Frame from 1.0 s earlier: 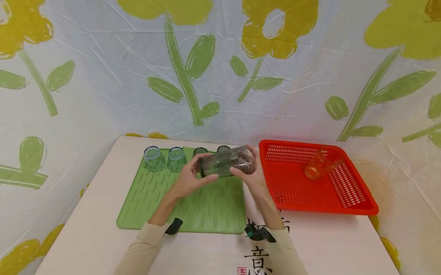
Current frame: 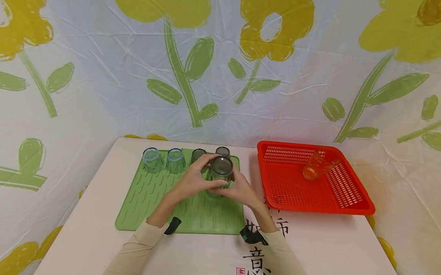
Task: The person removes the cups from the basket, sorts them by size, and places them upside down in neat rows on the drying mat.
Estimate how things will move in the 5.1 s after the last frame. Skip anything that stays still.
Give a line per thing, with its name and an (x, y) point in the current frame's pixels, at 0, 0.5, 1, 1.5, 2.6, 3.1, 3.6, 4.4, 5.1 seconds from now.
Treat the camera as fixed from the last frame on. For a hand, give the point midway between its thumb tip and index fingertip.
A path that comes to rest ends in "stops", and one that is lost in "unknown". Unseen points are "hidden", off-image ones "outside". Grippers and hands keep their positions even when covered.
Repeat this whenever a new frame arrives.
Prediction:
large gray glass cup: (220, 175) (217, 175) (212, 173) (198, 176) (177, 191) (173, 191) stops
left hand: (223, 170) (218, 170) (199, 170) (176, 170) (145, 172) (143, 174) (143, 177) stops
right hand: (216, 174) (213, 173) (206, 173) (193, 175) (169, 193) (166, 193) (167, 194) (171, 192) (170, 194)

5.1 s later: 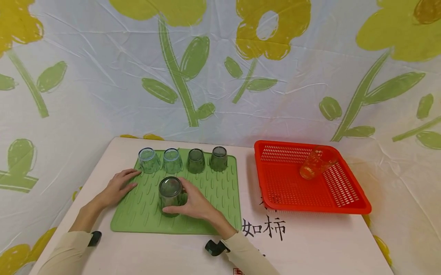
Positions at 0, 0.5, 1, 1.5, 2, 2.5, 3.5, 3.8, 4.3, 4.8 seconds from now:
right hand: (166, 195) (169, 193) (179, 189) (199, 184) (224, 175) (251, 163) (304, 149) (322, 144) (335, 145) (329, 154)

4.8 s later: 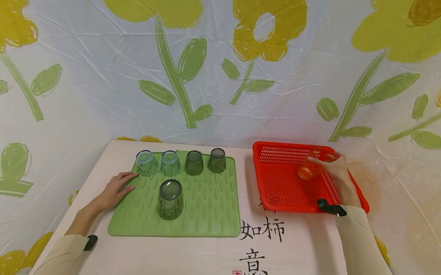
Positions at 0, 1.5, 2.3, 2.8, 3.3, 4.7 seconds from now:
large amber glass cup: (314, 164) (312, 166) (300, 168) (284, 167) (269, 166) (231, 173)
left hand: (135, 182) (136, 180) (151, 164) (170, 158) (194, 159) (230, 177)
right hand: (327, 154) (318, 152) (303, 155) (289, 153) (274, 152) (240, 160)

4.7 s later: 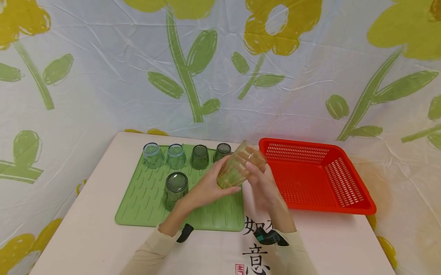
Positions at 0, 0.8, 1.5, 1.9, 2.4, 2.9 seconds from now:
large amber glass cup: (240, 167) (232, 172) (232, 183) (229, 186) (227, 188) (225, 189)
left hand: (237, 172) (229, 171) (237, 180) (236, 182) (232, 184) (231, 183)
right hand: (247, 156) (246, 173) (228, 188) (222, 189) stops

